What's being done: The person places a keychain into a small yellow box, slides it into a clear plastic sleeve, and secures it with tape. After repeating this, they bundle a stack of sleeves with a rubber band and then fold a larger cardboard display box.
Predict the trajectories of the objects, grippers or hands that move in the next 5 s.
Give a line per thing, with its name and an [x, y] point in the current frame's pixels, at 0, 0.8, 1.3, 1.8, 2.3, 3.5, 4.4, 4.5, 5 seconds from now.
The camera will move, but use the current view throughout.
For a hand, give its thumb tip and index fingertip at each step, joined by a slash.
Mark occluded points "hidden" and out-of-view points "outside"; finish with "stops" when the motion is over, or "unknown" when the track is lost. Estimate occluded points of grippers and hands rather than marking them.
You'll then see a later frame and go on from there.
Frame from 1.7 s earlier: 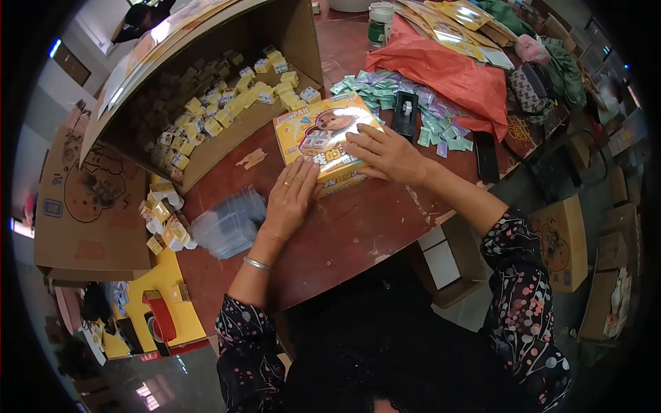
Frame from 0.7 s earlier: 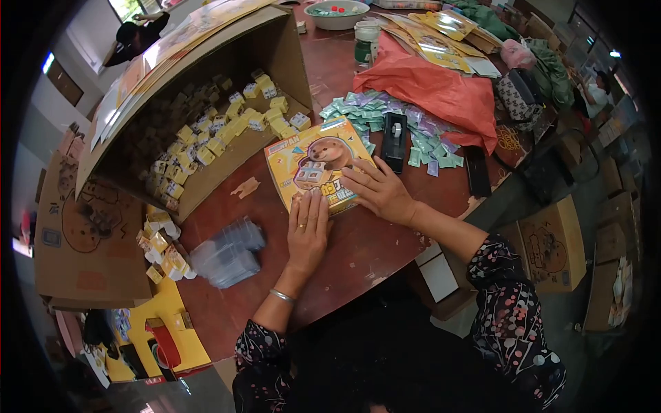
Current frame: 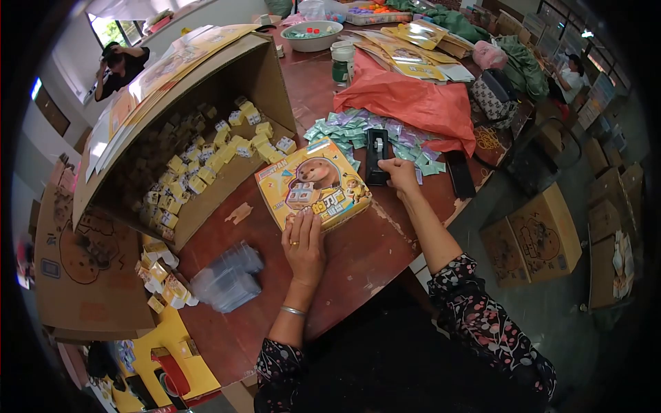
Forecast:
filled yellow display box: [313, 186] [311, 189] [312, 189] [312, 189] [312, 189] [330, 213] [393, 258] [393, 253] [421, 241]
left hand: [319, 232]/[316, 215] [321, 233]/[317, 216] [321, 232]/[317, 217] [320, 232]/[316, 216] [320, 232]/[316, 216] [308, 196]/[287, 180] [351, 274]/[321, 239] [329, 263]/[338, 232] [323, 253]/[368, 236]
right hand: [379, 161]/[380, 168] [378, 174]/[377, 183] [354, 230]/[352, 230] [336, 227]/[335, 229] [334, 227]/[340, 232] [387, 211]/[375, 226] [406, 312]/[465, 256] [414, 312]/[482, 273] [446, 289]/[432, 299]

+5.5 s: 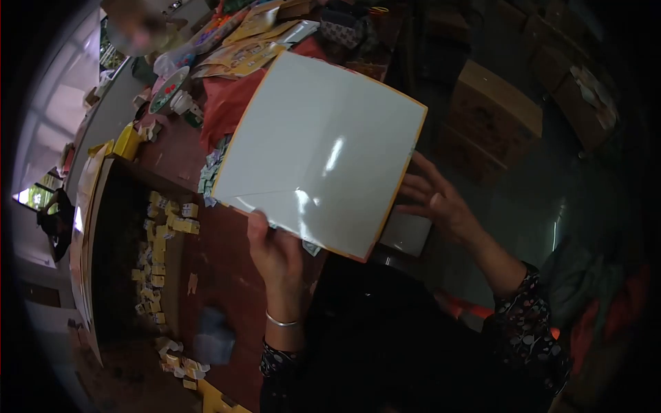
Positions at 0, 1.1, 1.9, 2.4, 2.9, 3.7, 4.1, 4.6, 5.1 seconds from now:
filled yellow display box: [322, 153] [383, 207] [379, 207] [369, 212] [373, 219] hidden hidden hidden hidden
foldable white and yellow display box: [83, 222] hidden hidden hidden hidden [84, 230] [90, 225] [30, 245] [100, 290]
left hand: [250, 214]/[259, 187] [370, 273]/[364, 260] [377, 252]/[375, 244] [375, 253]/[370, 241] [400, 259]/[397, 248] [281, 343]/[279, 339] [282, 335]/[281, 330] [266, 349]/[267, 340] outside/[95, 388]
right hand: [432, 201]/[414, 156] [400, 206]/[400, 210] [396, 207]/[397, 207] [377, 208]/[386, 205] [383, 235]/[378, 224] [69, 290]/[63, 265] [84, 293]/[78, 275] unknown

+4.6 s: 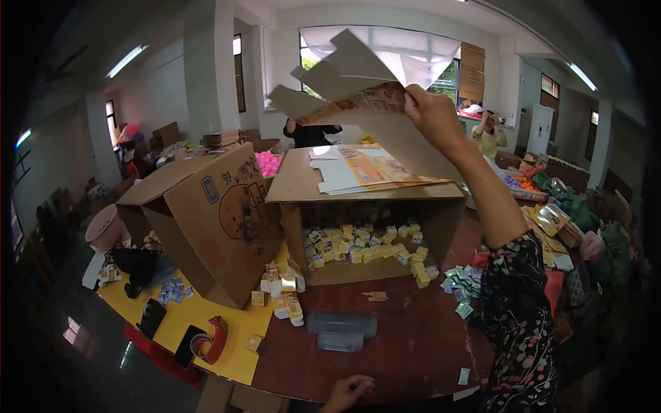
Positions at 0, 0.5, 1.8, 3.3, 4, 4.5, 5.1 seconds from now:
foldable white and yellow display box: [367, 103] [425, 243] [428, 293] [373, 329] [400, 364] [393, 367] [400, 376]
left hand: [367, 381]/[370, 378] [362, 282]/[386, 247] [337, 264]/[370, 270] [335, 334]/[323, 317] [363, 358]/[345, 333] [360, 358]/[344, 331] [374, 359]/[356, 323]
right hand: [405, 97]/[410, 97] [518, 263]/[508, 266] [470, 277]/[477, 279] [408, 388]/[378, 355] [475, 318]/[431, 294] [419, 341]/[421, 301] [415, 361]/[381, 326]

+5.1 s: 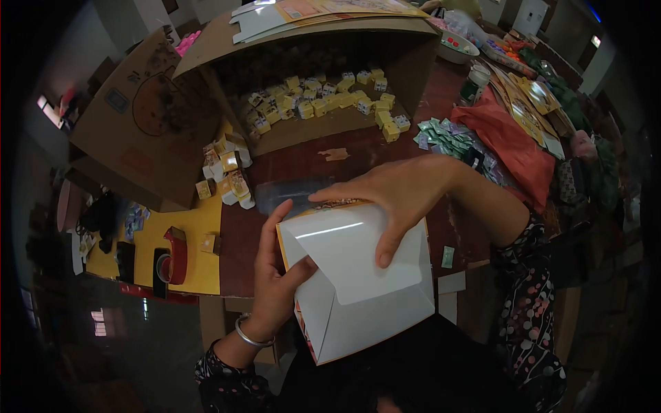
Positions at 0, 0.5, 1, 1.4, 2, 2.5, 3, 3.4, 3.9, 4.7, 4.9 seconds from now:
foldable white and yellow display box: [358, 279] [354, 274] [353, 282] [345, 211] [419, 123] [407, 158] [407, 156] [425, 118] outside [240, 2] [239, 5]
left hand: [317, 257]/[289, 202] [276, 274]/[311, 273] [278, 287]/[305, 274] [194, 265]/[225, 167] [358, 171]/[367, 170] [386, 231]/[384, 224] [380, 232]/[382, 228] [377, 224]/[392, 211] [231, 28]/[229, 23] [218, 36]/[214, 17] [177, 63]/[174, 67]
right hand: [378, 258]/[327, 201] [362, 259]/[317, 187] [356, 269]/[317, 194] [405, 64]/[362, 73] [436, 218]/[437, 211] [408, 220]/[413, 220] [410, 229]/[410, 225] [431, 218]/[428, 212] [429, 188]/[426, 170] [387, 233]/[383, 225] [393, 239]/[390, 231]

